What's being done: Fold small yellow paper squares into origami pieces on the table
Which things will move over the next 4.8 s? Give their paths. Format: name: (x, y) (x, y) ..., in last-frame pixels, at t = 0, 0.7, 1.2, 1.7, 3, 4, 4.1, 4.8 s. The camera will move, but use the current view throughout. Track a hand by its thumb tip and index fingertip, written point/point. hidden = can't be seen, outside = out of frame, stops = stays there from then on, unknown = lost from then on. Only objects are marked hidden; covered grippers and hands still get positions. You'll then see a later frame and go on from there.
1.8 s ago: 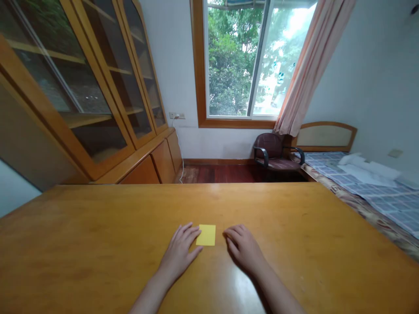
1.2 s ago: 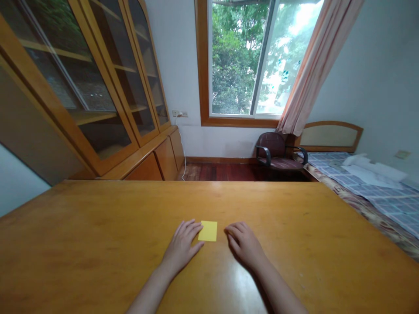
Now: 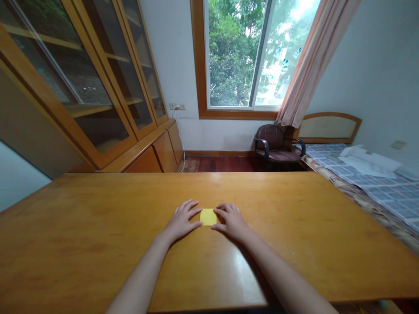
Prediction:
yellow paper square: (208, 217) (209, 217) (212, 217) (220, 206) (218, 199) (218, 200) stops
left hand: (200, 223)/(202, 209) (201, 223)/(203, 213) (206, 220)/(210, 214) (215, 209)/(217, 208) (216, 198)/(216, 195) (217, 201)/(216, 196) (217, 201)/(217, 196) (219, 205)/(219, 197)
right hand: (213, 229)/(213, 210) (214, 225)/(214, 210) (216, 221)/(216, 214) (223, 211)/(221, 206) (222, 200)/(222, 192) (224, 199)/(223, 192) stops

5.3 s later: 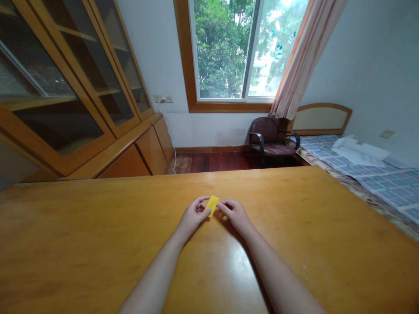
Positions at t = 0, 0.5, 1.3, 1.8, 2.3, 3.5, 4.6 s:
left hand: (211, 209)/(210, 199) (213, 212)/(212, 201) (209, 207)/(209, 199) (211, 211)/(212, 207) stops
right hand: (219, 204)/(218, 210) (217, 207)/(218, 211) (214, 215)/(213, 218) (217, 208)/(217, 212) (217, 209)/(215, 202) stops

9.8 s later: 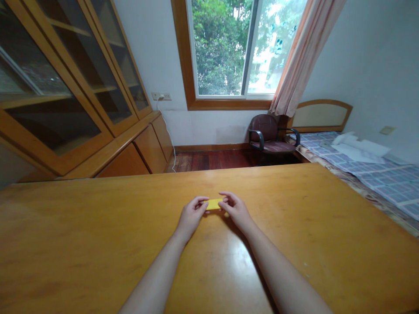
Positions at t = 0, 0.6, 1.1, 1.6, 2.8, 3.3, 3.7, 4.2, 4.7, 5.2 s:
left hand: (208, 203)/(209, 200) (209, 204)/(212, 201) (208, 204)/(213, 202) (208, 205)/(211, 198) (210, 206)/(212, 202) (208, 205)/(209, 199) (207, 204)/(207, 197) (210, 207)/(212, 200) (214, 211)/(213, 198) (207, 204)/(203, 194)
right hand: (220, 203)/(219, 195) (221, 202)/(221, 194) (221, 202)/(220, 195) (221, 203)/(220, 195) (214, 211)/(213, 197) (216, 208)/(216, 196) (217, 205)/(220, 191) (216, 208)/(217, 193) (217, 207)/(218, 194) (222, 200)/(226, 190)

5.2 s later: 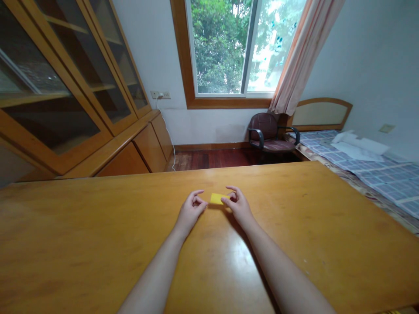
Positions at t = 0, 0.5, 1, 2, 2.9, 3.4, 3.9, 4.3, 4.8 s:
yellow paper square: (219, 200) (215, 204) (216, 203) (214, 202) (214, 201) (218, 197) (215, 201) (214, 207) (214, 209)
left hand: (207, 203)/(204, 193) (211, 206)/(209, 196) (211, 206)/(211, 197) (209, 205)/(206, 193) (209, 206)/(204, 192) (203, 202)/(204, 192) (209, 206)/(212, 205) (211, 205)/(211, 206) (211, 206)/(212, 209)
right hand: (223, 199)/(226, 189) (218, 204)/(220, 191) (216, 208)/(217, 191) (218, 205)/(220, 191) (219, 205)/(222, 194) (222, 200)/(227, 190) (220, 204)/(220, 193) (217, 205)/(217, 207) (218, 205)/(217, 206)

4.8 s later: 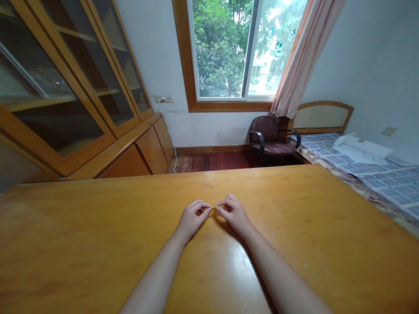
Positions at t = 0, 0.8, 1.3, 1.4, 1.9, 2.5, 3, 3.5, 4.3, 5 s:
right hand: (217, 207)/(217, 209) (222, 205)/(221, 206) (218, 207)/(217, 210) (218, 208)/(218, 211) (222, 204)/(222, 209) (220, 207)/(218, 210) (217, 211)/(215, 212) (225, 201)/(224, 203) (224, 201)/(223, 206) (219, 206)/(217, 208)

